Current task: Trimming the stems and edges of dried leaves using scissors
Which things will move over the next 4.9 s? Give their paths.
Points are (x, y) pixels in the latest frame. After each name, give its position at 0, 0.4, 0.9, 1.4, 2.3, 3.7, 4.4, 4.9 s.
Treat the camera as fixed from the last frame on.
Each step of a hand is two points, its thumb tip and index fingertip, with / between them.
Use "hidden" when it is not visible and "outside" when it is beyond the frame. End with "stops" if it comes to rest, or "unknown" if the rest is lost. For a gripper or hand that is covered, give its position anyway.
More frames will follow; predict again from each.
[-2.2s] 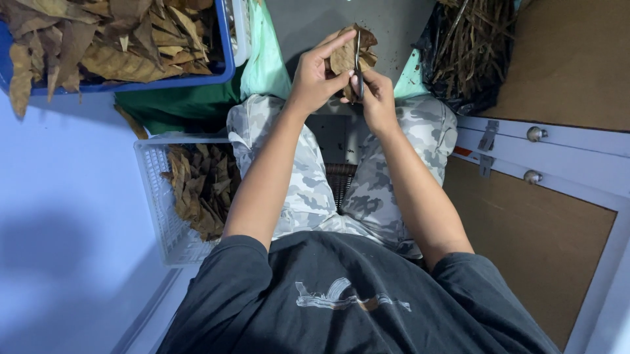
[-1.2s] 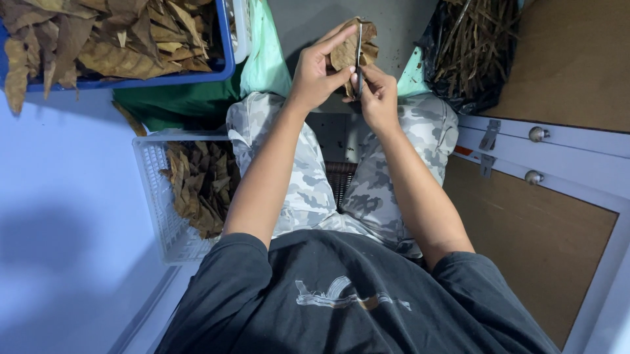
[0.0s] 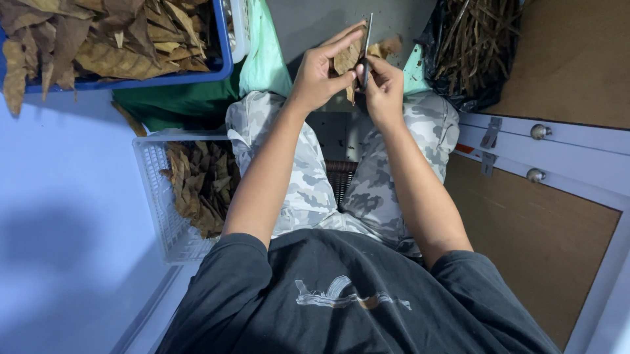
black-handled scissors: (365, 59) (373, 43) (361, 44) (341, 31) (341, 31) (363, 39) (366, 85) (355, 95)
brown dried leaf: (346, 58) (329, 44) (324, 40) (340, 40) hidden (337, 36) (352, 41) (354, 43)
reddish-brown leaf piece: (388, 46) (388, 46) (387, 38) (374, 29) hidden hidden hidden hidden
left hand: (353, 78)/(362, 33) (335, 59)/(337, 28) (322, 57)/(316, 40) (344, 57)/(330, 19) (346, 58)/(340, 28) (336, 56)/(339, 35) (345, 73)/(347, 33) (347, 73)/(348, 33)
right hand: (359, 67)/(354, 60) (374, 61)/(380, 36) (375, 61)/(372, 33) (389, 41)/(383, 28) unknown

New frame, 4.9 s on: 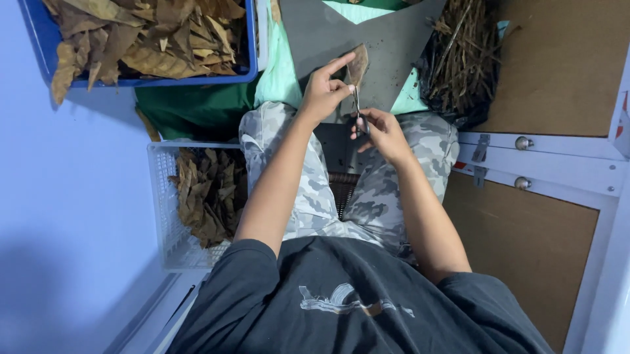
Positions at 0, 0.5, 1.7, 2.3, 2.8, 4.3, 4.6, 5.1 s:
brown dried leaf: (358, 65) (358, 61) (361, 63) (368, 70) (369, 69) (364, 62) (363, 62) (370, 69)
left hand: (351, 92)/(354, 56) (351, 91)/(354, 53) (351, 93)/(357, 53) (353, 103)/(366, 63) (353, 105)/(367, 65) (351, 98)/(363, 61) (351, 100)/(362, 59) (353, 104)/(365, 62)

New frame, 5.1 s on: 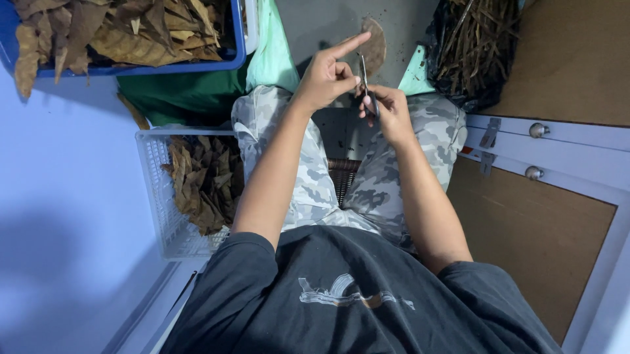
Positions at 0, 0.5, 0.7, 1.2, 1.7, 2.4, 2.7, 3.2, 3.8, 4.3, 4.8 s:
brown dried leaf: (372, 45) (373, 47) (374, 47) (374, 46) (372, 48) (377, 53) (379, 53) (374, 55) (373, 57) stops
left hand: (353, 85)/(367, 38) (356, 87)/(369, 40) (356, 87)/(369, 39) (356, 89)/(369, 40) (355, 91)/(369, 36) (358, 100)/(366, 31) (360, 95)/(368, 52) (360, 66)/(360, 56) (360, 72)/(363, 60) (359, 71)/(361, 48) (357, 69)/(361, 46)
right hand: (363, 99)/(356, 95) (360, 97)/(354, 84) (361, 97)/(354, 84) (359, 99)/(354, 86) (363, 99)/(353, 89) (363, 94)/(355, 85) (363, 92)/(357, 82) (359, 95)/(355, 86) (364, 91)/(358, 79) (360, 94)/(356, 86) (357, 98)/(352, 87)

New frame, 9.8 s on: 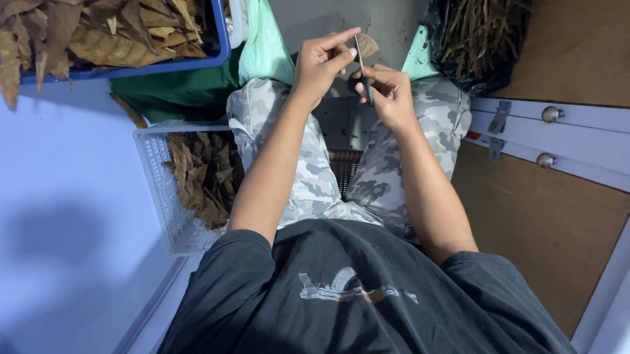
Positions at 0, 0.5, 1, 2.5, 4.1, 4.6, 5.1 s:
black-handled scissors: (362, 71) (380, 51) (371, 4) hidden outside stops
left hand: (353, 55)/(359, 32) (341, 33)/(342, 18) (337, 26)/(340, 10) (324, 33)/outside (328, 31)/outside (328, 27)/outside (325, 25)/outside
right hand: (356, 88)/(353, 75) (373, 57)/(383, 35) (385, 18)/outside unknown

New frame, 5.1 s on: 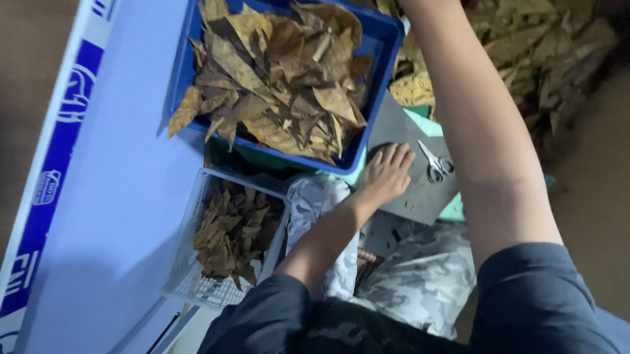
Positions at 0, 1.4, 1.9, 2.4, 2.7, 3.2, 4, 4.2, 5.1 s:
black-handled scissors: (434, 162) (434, 162) (434, 162) (434, 162) (433, 165) (432, 171) (425, 180) (422, 180) (419, 183)
yellow oval dried leaf: hidden hidden (419, 150) (420, 159) (418, 162) (414, 163) (409, 163) (411, 163) (405, 161)
left hand: (404, 170)/(411, 152) (401, 167)/(407, 149) (407, 175)/(403, 157) (411, 172)/(398, 172) (409, 158)/(404, 162) (402, 154)/(409, 145) (398, 158)/(397, 133) (402, 164)/(395, 146) (406, 181)/(402, 167)
right hand: (407, 11)/(411, 2) outside/(465, 5) (429, 163)/(424, 157) (412, 192)/(412, 172) (430, 190)/(438, 170) (426, 188)/(441, 184) (418, 191)/(436, 190) (419, 189)/(434, 191) (415, 199)/(425, 195)

